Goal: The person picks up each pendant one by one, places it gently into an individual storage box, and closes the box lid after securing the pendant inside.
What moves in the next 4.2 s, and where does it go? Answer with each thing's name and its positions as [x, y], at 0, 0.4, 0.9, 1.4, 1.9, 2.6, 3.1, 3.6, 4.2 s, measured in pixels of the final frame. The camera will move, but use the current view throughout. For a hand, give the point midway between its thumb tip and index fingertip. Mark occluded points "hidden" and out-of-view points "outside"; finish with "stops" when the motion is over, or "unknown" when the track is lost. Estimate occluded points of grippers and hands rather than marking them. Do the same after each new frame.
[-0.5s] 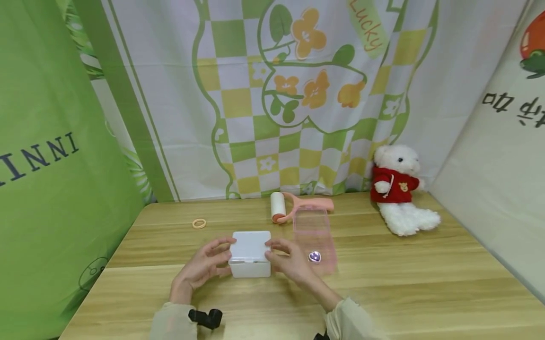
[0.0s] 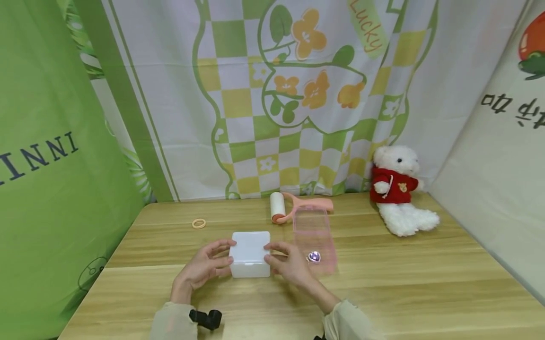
left hand: [239, 250] [240, 250] [242, 230] [302, 241] [305, 251] [305, 248] [305, 248] [298, 237] [306, 245]
right hand: [268, 251] [269, 252] [284, 236] [330, 220] [339, 224] [330, 219] [333, 218] [338, 238] [336, 246]

